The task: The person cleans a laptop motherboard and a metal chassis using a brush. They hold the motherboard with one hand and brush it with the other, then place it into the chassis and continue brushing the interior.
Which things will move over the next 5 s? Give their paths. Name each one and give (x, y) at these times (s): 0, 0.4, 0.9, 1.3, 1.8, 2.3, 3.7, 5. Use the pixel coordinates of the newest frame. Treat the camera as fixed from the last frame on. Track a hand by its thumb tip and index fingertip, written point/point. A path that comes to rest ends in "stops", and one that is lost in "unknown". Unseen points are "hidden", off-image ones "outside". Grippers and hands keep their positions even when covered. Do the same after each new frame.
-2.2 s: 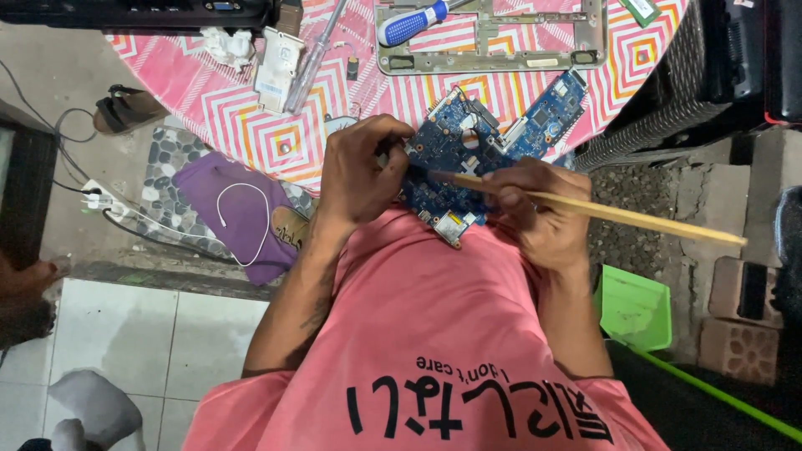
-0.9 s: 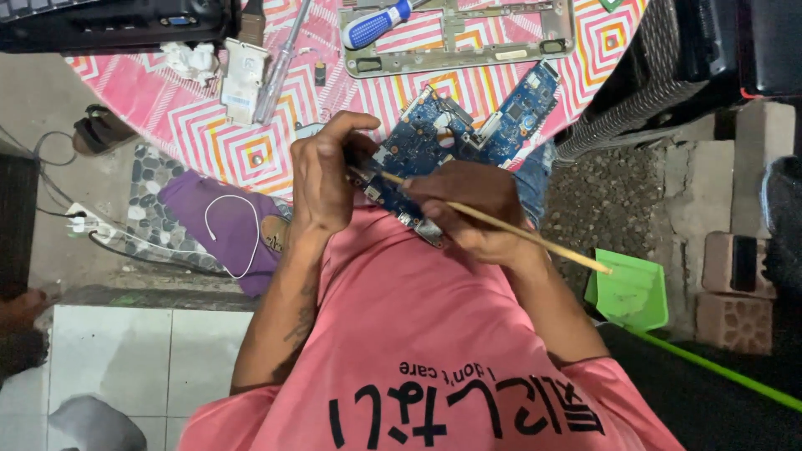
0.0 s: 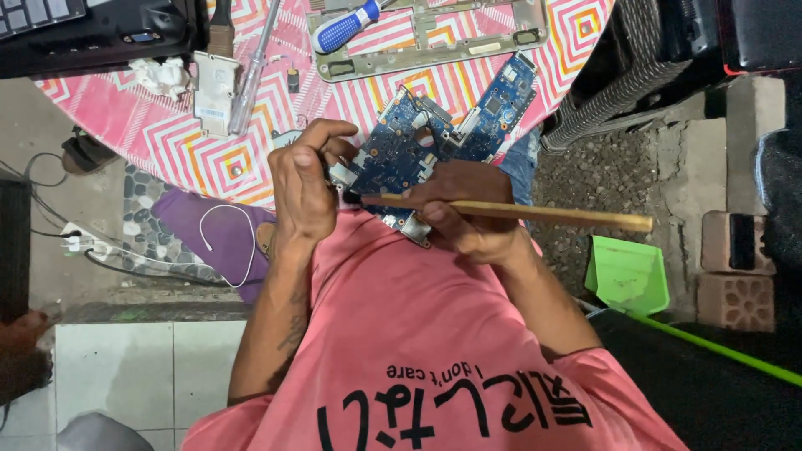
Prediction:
long wooden-handled brush: (499, 210) (511, 199) (539, 196) (562, 184) (576, 188) (593, 187) (634, 162) (671, 144)
left hand: (293, 148)/(358, 136) (306, 144)/(359, 136) (314, 143)/(358, 138) (367, 151)/(358, 143) (374, 155)/(362, 144) stops
right hand: (421, 200)/(390, 192) (441, 191)/(418, 200) (459, 201)/(440, 206) (483, 193)/(456, 204) (495, 176)/(468, 180) (524, 172)/(489, 158) (580, 126)/(548, 131) (607, 118)/(580, 127)

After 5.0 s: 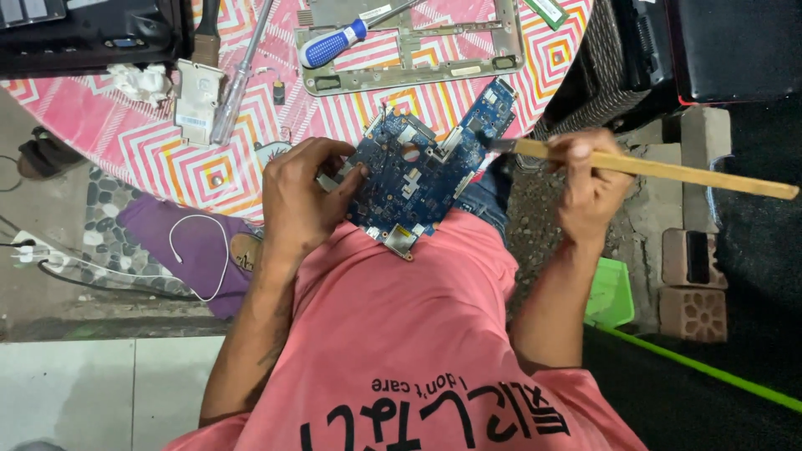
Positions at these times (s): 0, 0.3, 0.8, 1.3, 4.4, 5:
blue laptop motherboard: (419, 169) (416, 170) (418, 167) (423, 169) (416, 153) (404, 170)
long wooden-handled brush: (637, 167) (651, 164) (618, 184) (604, 165) hidden (566, 133)
left hand: (358, 168)/(352, 153) (358, 169)/(352, 154) (360, 166)/(353, 152) (372, 175)/(362, 162) (409, 181)/(400, 134) (430, 145)/(413, 119)
right hand: (580, 141)/(555, 148) (634, 125)/(606, 116) (565, 177)/(537, 193) (579, 164)/(538, 196) unknown

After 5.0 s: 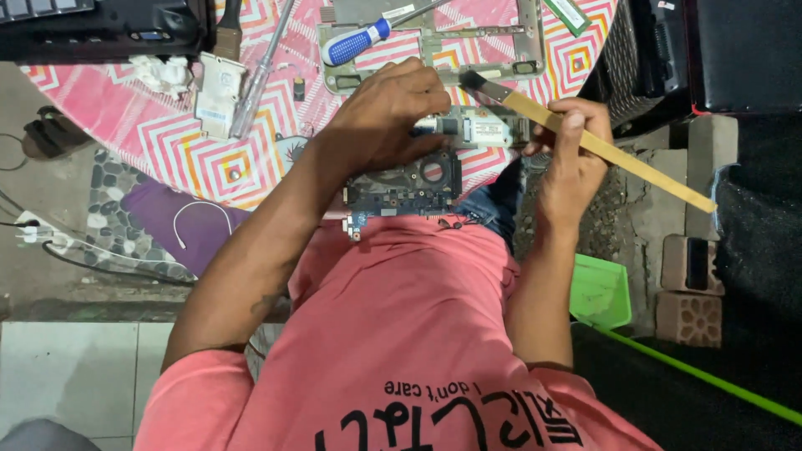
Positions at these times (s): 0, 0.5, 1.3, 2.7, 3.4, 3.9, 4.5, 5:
long wooden-handled brush: (589, 142) (579, 155) (617, 159) (566, 200) (534, 190) (536, 191) (534, 190) (547, 193)
gray metal laptop chassis frame: (432, 34) (432, 34) (432, 34) (432, 34) (432, 34) (432, 34) (436, 22) (449, 1)
screwdriver with blue and white handle: (375, 33) (375, 33) (375, 33) (388, 19) outside outside outside outside
left hand: (449, 146)/(434, 119) (446, 144)/(429, 111) (429, 132)/(430, 111) (379, 32)/(375, 14) outside outside outside outside
right hand: (578, 113)/(557, 114) (560, 123)/(539, 137) (598, 129)/(566, 144) (591, 161)/(562, 199) (557, 155)/(529, 192) (559, 155)/(531, 192) (558, 154)/(529, 192) (570, 158)/(542, 196)

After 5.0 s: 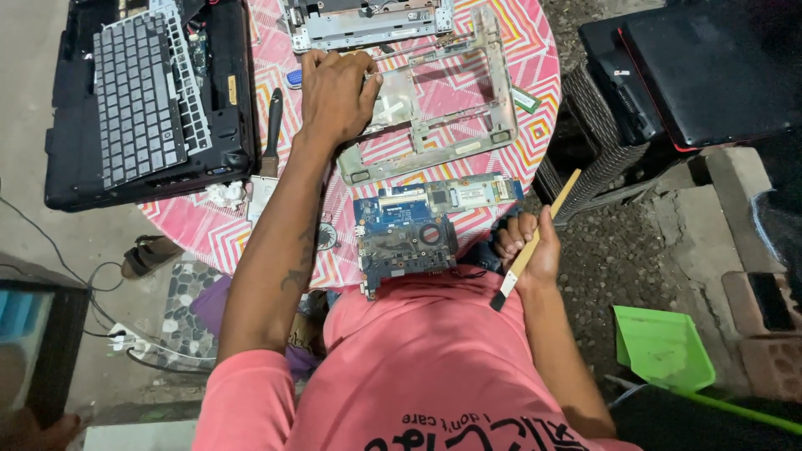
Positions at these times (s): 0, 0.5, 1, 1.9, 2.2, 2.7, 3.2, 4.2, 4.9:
long wooden-handled brush: (536, 238) (436, 257) (530, 218) (544, 241) (541, 243) (538, 242) (530, 245) (617, 222) (584, 210)
gray metal laptop chassis frame: (417, 113) (396, 137) (422, 172) (412, 237) (408, 237) (406, 236) (401, 236) (403, 243) (402, 248)
left hand: (376, 73)/(370, 74) (321, 140)/(310, 142) (341, 176)/(333, 178) (370, 212)/(355, 208) (345, 202)/(329, 191) (337, 198)/(320, 192) (306, 200)/(311, 200) (322, 198)/(316, 216) (331, 202)/(318, 221)
right hand: (549, 206)/(532, 241) (455, 272)/(442, 263) (508, 237)/(494, 243) (566, 224)/(519, 228) (566, 226)/(514, 231) (563, 231)/(516, 229) (549, 232)/(510, 237) (568, 208)/(552, 215) (555, 198)/(540, 190)

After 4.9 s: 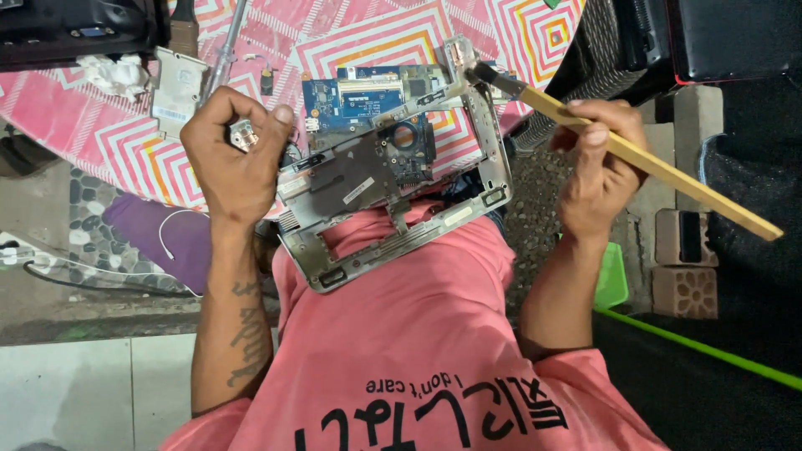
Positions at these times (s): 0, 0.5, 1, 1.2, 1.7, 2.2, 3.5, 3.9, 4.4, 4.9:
long wooden-handled brush: (627, 150) (605, 126) (618, 122) (626, 126) (618, 112) (628, 123) (580, 122) (636, 109) (626, 112) (589, 129)
left hand: (282, 105)/(264, 132) (292, 110)/(266, 133) (297, 112)/(267, 132) (295, 112)/(270, 136) (301, 114)/(274, 137) (302, 116)/(275, 137) (223, 121)/(285, 134) (240, 119)/(287, 128) (247, 121)/(287, 123) (260, 124)/(289, 123)
right hand: (595, 132)/(570, 118) (576, 112)/(557, 96) (585, 106)/(555, 94) (599, 111)/(579, 90) (588, 94)/(563, 83) (578, 105)/(555, 100) (532, 110)/(510, 116) (570, 90)/(541, 105) (562, 90)/(532, 96) (511, 113)/(504, 114)

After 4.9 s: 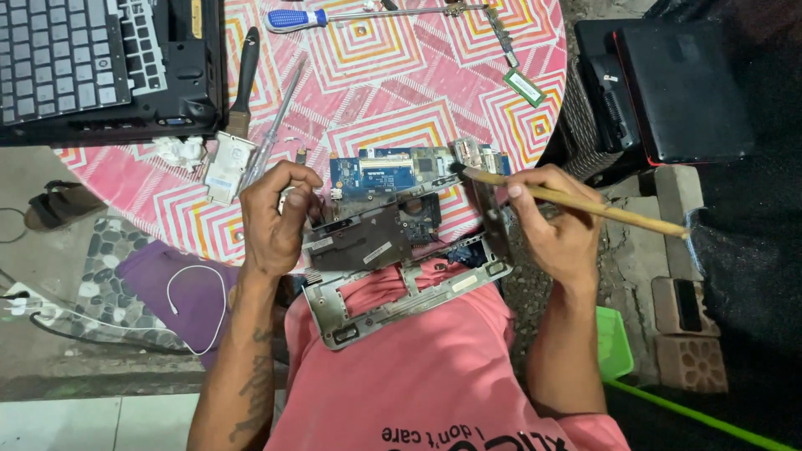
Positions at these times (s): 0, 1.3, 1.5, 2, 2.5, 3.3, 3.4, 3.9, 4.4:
long wooden-handled brush: (570, 200) (563, 226) (564, 229) (530, 247) (438, 270) (423, 262) (425, 272) (423, 247) (463, 260)
gray metal laptop chassis frame: (401, 243) (400, 243) (399, 242) (393, 249) (372, 252) (367, 256) (366, 260) (366, 256) (379, 245)
left hand: (303, 190)/(322, 189) (300, 208)/(323, 191) (297, 208)/(322, 191) (266, 197)/(322, 182) (244, 207)/(322, 167) (252, 204)/(321, 160) (251, 205)/(322, 161) (247, 209)/(319, 157) (254, 205)/(316, 153)
right hand: (506, 187)/(500, 187) (502, 205)/(495, 213) (507, 201)/(499, 211) (478, 228)/(473, 229) (369, 258)/(371, 257) (378, 255)/(376, 247) (372, 259)/(374, 253) (378, 247)/(377, 239) (395, 269)/(387, 258)

